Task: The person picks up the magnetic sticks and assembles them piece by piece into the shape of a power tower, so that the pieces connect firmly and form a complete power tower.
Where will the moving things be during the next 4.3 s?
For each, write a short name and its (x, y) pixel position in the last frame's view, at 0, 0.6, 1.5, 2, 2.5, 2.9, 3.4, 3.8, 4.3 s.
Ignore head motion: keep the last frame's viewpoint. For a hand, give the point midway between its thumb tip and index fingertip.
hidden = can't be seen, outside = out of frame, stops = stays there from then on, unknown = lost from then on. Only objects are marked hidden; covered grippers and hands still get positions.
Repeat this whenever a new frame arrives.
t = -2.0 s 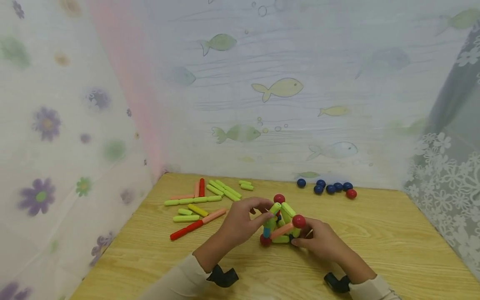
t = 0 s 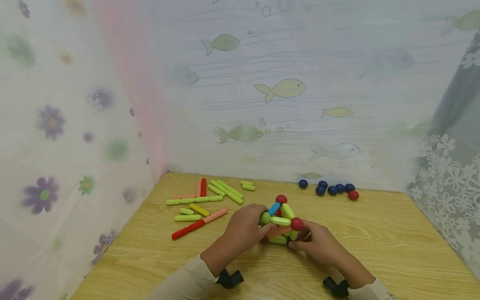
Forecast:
short lime magnetic stick: (187, 212) (187, 212) (188, 210) (213, 195) (266, 205) stops
left hand: (269, 220) (234, 207) (184, 210) (211, 197) (265, 208) (267, 213) stops
right hand: (286, 236) (286, 236) (286, 235) (286, 236) (286, 235) (286, 235) (294, 237) (312, 201) (315, 190)

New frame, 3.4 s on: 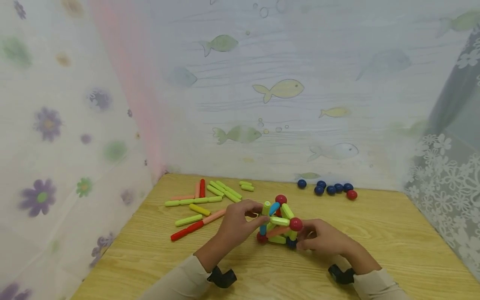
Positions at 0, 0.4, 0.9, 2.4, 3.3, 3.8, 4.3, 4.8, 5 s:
short lime magnetic stick: (266, 208) (264, 209) (264, 209) (264, 211) (262, 206) (268, 200) (266, 199) stops
dark blue magnetic ball: (319, 191) (319, 191) (319, 190) (265, 198) (263, 195) (268, 189) (267, 187) stops
short lime magnetic stick: (172, 203) (172, 203) (172, 203) (172, 203) (172, 203) (173, 204) (174, 204) (192, 200) (201, 198)
left hand: (267, 214) (266, 214) (266, 214) (266, 213) (260, 208) (187, 188) (177, 202) (178, 202) (179, 194)
right hand: (293, 237) (311, 201) (313, 190) (266, 199) (285, 207) (290, 209) stops

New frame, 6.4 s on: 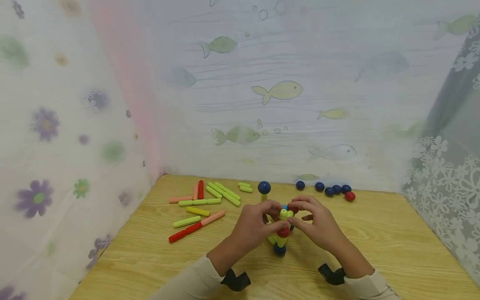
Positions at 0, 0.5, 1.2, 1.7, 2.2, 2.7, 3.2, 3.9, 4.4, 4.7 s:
magnetic stick-and-ball tower: (281, 228) (280, 225) (280, 225) (280, 225) (280, 224) (281, 226) (280, 225) (281, 224) (282, 215) (280, 214)
short lime magnetic stick: (264, 197) (264, 197) (264, 197) (264, 197) (264, 197) (264, 197) (264, 197) (265, 197) (285, 185) (292, 188)
dark blue magnetic ball: (264, 187) (264, 187) (264, 187) (264, 187) (264, 187) (264, 187) (264, 187) (266, 185) (286, 173) (293, 176)
short lime magnetic stick: (283, 217) (285, 219) (285, 220) (285, 219) (286, 219) (286, 219) (285, 221) (283, 220) (271, 202) (268, 197)
red magnetic ball: (349, 196) (349, 196) (350, 196) (351, 202) (336, 198) (300, 199) (288, 207) (286, 207) (272, 190) (269, 186)
left hand: (284, 216) (286, 226) (286, 226) (285, 226) (286, 226) (286, 225) (286, 226) (284, 226) (266, 207) (252, 196)
right hand: (285, 212) (298, 201) (343, 195) (346, 200) (333, 195) (300, 197) (289, 206) (290, 212) (291, 216) (287, 222)

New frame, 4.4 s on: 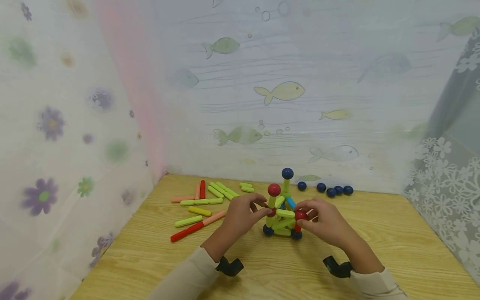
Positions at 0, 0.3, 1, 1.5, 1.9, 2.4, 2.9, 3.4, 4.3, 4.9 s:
short lime magnetic stick: (287, 185) (293, 188) (296, 196) stops
dark blue magnetic ball: (287, 173) (295, 176) (298, 184) stops
short lime magnetic stick: (247, 189) (247, 189) (247, 189) (248, 191) (249, 182) (281, 205) (285, 216) stops
left hand: (268, 207) (254, 196) (243, 188) (246, 191) (248, 183) (279, 207) (285, 219) stops
right hand: (293, 216) (288, 222) (279, 230) (282, 229) (288, 223) (294, 221) (296, 223) (314, 211) (327, 199) (320, 196)

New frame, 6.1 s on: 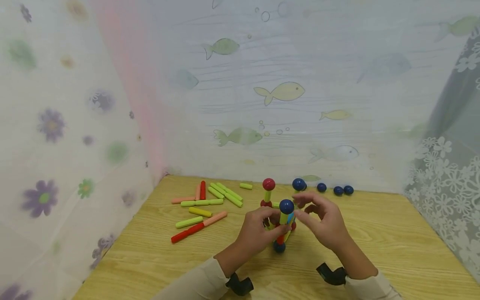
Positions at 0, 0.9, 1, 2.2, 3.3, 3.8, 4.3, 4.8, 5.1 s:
short lime magnetic stick: hidden (304, 203) (303, 206) (302, 208) (302, 207) (302, 207) (302, 207) (298, 209) (296, 210)
dark blue magnetic ball: (299, 184) (307, 191) (307, 193) (306, 195) (306, 195) (306, 195) (306, 195) (301, 196) (299, 197)
short lime magnetic stick: (268, 196) (282, 185) (285, 186) (289, 186) stops
red magnetic ball: (269, 184) (284, 174) (287, 175) (290, 175) stops
short lime magnetic stick: (283, 219) (271, 204) (270, 202) (270, 200) (270, 200) hidden hidden hidden hidden
dark blue magnetic ball: (287, 207) (273, 192) (272, 190) (271, 188) (271, 187) (271, 187) (271, 187) (269, 184) (268, 183)
long lime magnetic stick: hidden hidden hidden (233, 204) (255, 198) (279, 208) (284, 205) stops
left hand: (285, 223) (271, 208) (266, 206) (233, 207) (253, 201) (276, 211) (280, 207) (281, 203) (279, 203)
right hand: (294, 203) (298, 212) (297, 215) (296, 218) (296, 218) (296, 218) (296, 218) (296, 210) (294, 212)

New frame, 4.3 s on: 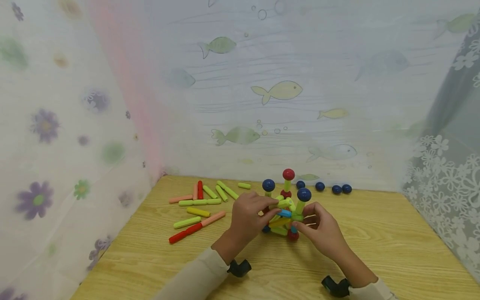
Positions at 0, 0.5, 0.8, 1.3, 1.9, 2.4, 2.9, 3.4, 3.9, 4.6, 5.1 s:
short lime magnetic stick: (300, 207) (297, 208) (294, 209) (294, 209) (281, 207) (279, 204) stops
dark blue magnetic ball: (304, 194) (300, 196) (297, 196) (297, 197) (284, 194) (281, 191) stops
short lime magnetic stick: (287, 185) (288, 185) (288, 186) (289, 187) (306, 197) (310, 206) stops
red magnetic ball: (289, 174) (288, 175) (290, 176) (290, 176) (309, 185) (313, 194) stops
short lime magnetic stick: hidden hidden hidden hidden (282, 183) (295, 186) stops
dark blue magnetic ball: (269, 186) (267, 184) (266, 183) (267, 183) (284, 172) (297, 175) stops
long lime magnetic stick: (282, 204) (283, 201) (282, 201) (279, 200) (284, 198) (287, 196) stops
long lime magnetic stick: (232, 193) (232, 193) (232, 193) (232, 193) (232, 193) (232, 193) (229, 194) (228, 194) (238, 204) (235, 208) (234, 212)
short lime magnetic stick: (221, 184) (221, 184) (221, 184) (221, 184) (221, 184) (221, 184) (221, 184) (223, 190) (225, 191) (234, 192) (236, 189)
left hand: (279, 206) (279, 203) (277, 202) (284, 221) (279, 215) (278, 211) (246, 192) (245, 203) (236, 200) (235, 203) (236, 204)
right hand: (294, 218) (294, 210) (292, 211) (292, 214) (301, 214) (303, 209) stops

